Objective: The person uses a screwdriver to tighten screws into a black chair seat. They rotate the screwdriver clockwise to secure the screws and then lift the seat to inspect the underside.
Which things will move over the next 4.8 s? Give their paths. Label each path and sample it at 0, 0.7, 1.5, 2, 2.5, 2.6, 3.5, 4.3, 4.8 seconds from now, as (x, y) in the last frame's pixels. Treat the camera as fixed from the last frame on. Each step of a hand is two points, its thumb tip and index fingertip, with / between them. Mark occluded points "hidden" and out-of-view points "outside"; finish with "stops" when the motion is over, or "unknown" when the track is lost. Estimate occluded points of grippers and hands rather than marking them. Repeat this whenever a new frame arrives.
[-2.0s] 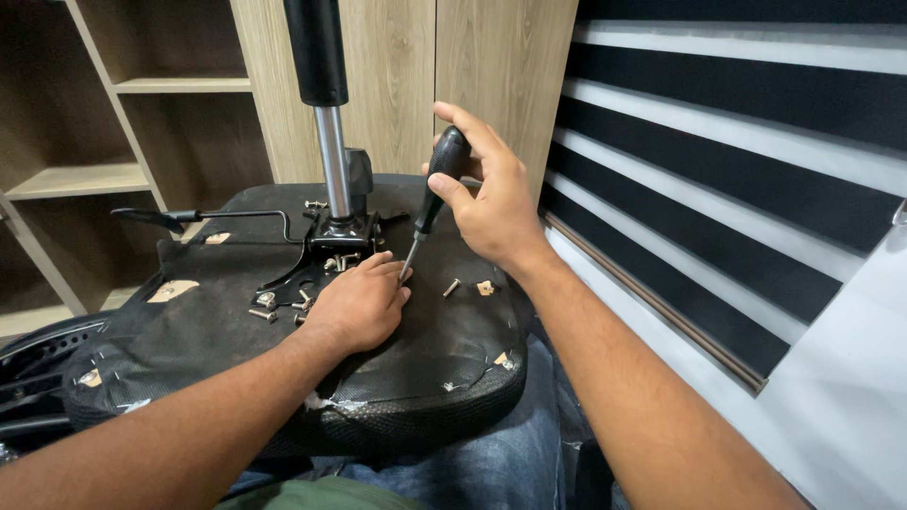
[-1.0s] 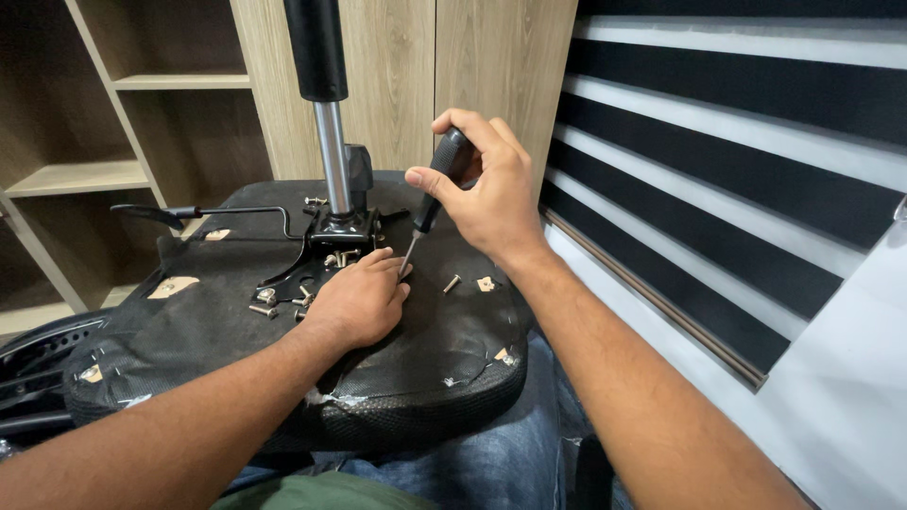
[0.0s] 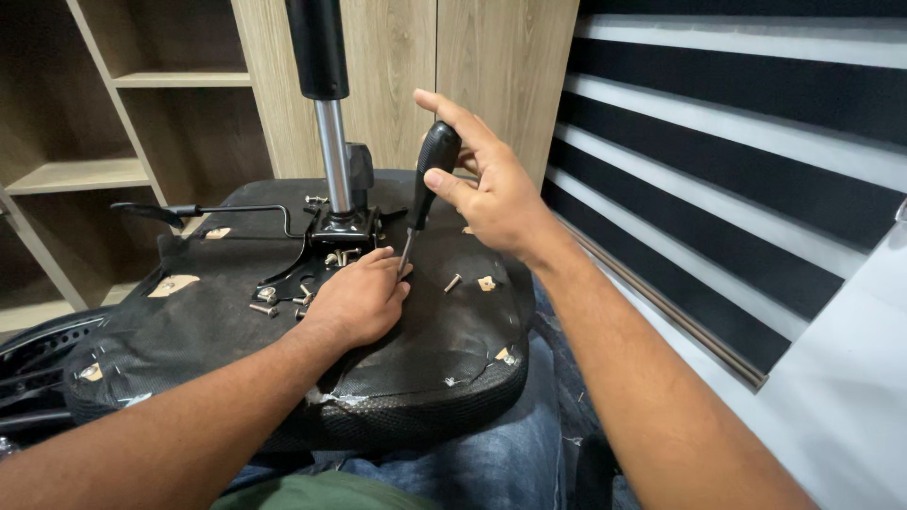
right hand: (423, 182)/(419, 96) (421, 163)/(435, 100) (421, 164)/(437, 111) (433, 168)/(448, 108) (430, 165)/(439, 102) (442, 176)/(448, 111) (430, 160)/(450, 101) (426, 171)/(431, 114) (426, 171)/(430, 109)

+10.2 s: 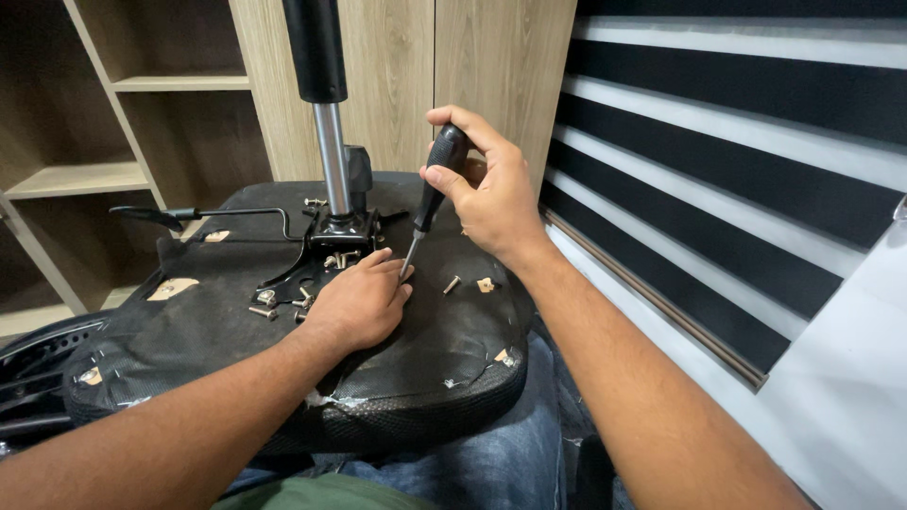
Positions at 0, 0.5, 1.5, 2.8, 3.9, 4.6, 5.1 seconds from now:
black-handled screwdriver: (431, 198) (431, 198) (419, 198) (414, 199) (412, 200) (415, 199) (421, 199)
right hand: (423, 173)/(427, 117) (419, 170)/(436, 121) (414, 164)/(415, 103) (405, 177)/(403, 113) (401, 171)/(403, 104) (411, 177)/(409, 108) (416, 165)/(416, 106)

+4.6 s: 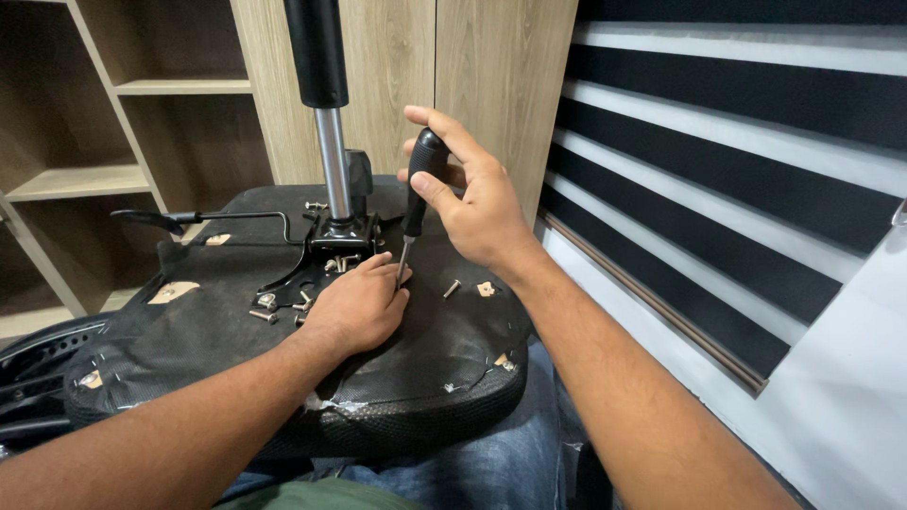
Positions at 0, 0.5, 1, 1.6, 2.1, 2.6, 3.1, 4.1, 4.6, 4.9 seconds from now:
right hand: (413, 180)/(411, 112) (417, 169)/(418, 110) (393, 189)/(393, 132) (401, 186)/(407, 114) (414, 179)/(415, 111) (408, 193)/(405, 105) (408, 194)/(416, 134) (392, 195)/(394, 130) (426, 164)/(426, 115) (411, 172)/(422, 132)

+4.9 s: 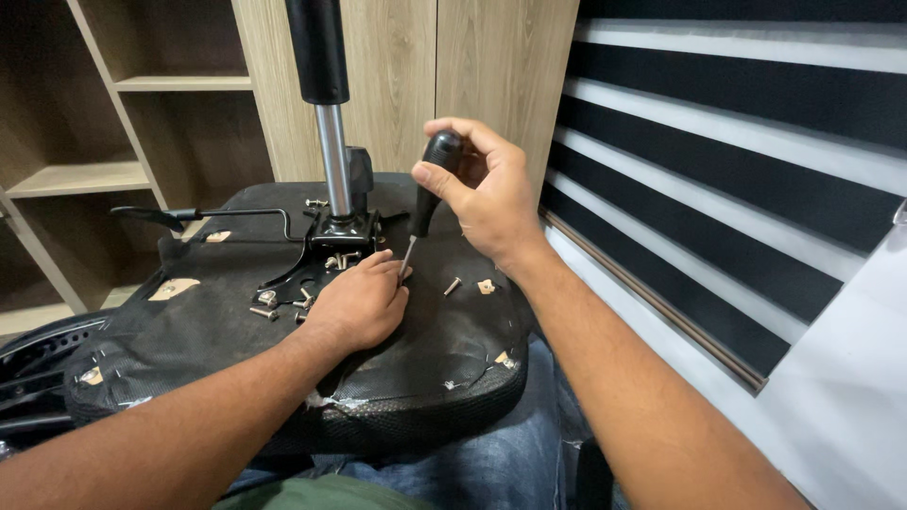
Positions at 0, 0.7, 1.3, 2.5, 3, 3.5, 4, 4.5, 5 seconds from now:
right hand: (411, 169)/(423, 129) (432, 159)/(438, 110) (436, 163)/(440, 123) (455, 156)/(456, 115) (436, 169)/(449, 130) (445, 154)/(441, 115) (441, 163)/(442, 119) (435, 157)/(450, 101) (429, 168)/(439, 105)

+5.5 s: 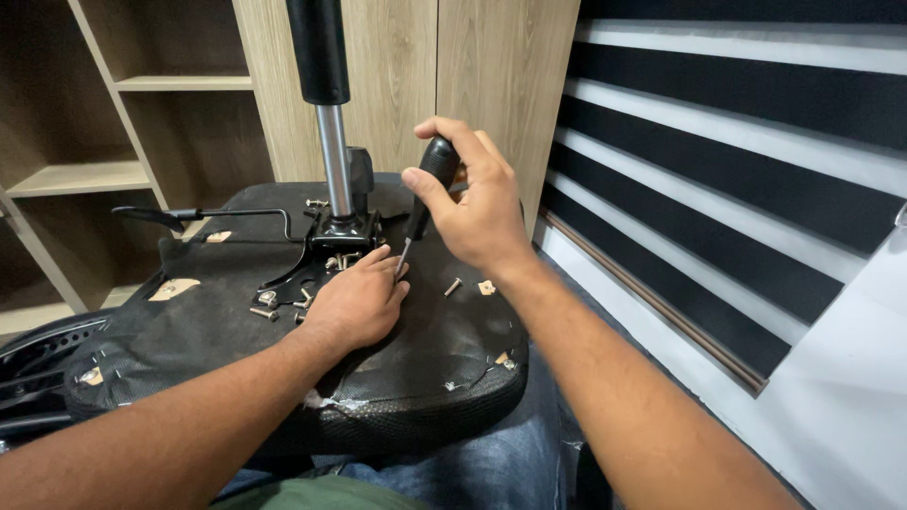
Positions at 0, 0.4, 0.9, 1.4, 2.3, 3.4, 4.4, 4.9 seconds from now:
black-handled screwdriver: (421, 208) (423, 203) (429, 203) (420, 205) (417, 208) (442, 209) (438, 204) (437, 199)
right hand: (408, 175)/(423, 131) (409, 164)/(429, 116) (417, 166)/(440, 120) (410, 171)/(423, 114) (400, 182)/(415, 126) (450, 162)/(465, 128) (436, 157)/(452, 122) (441, 160)/(450, 104)

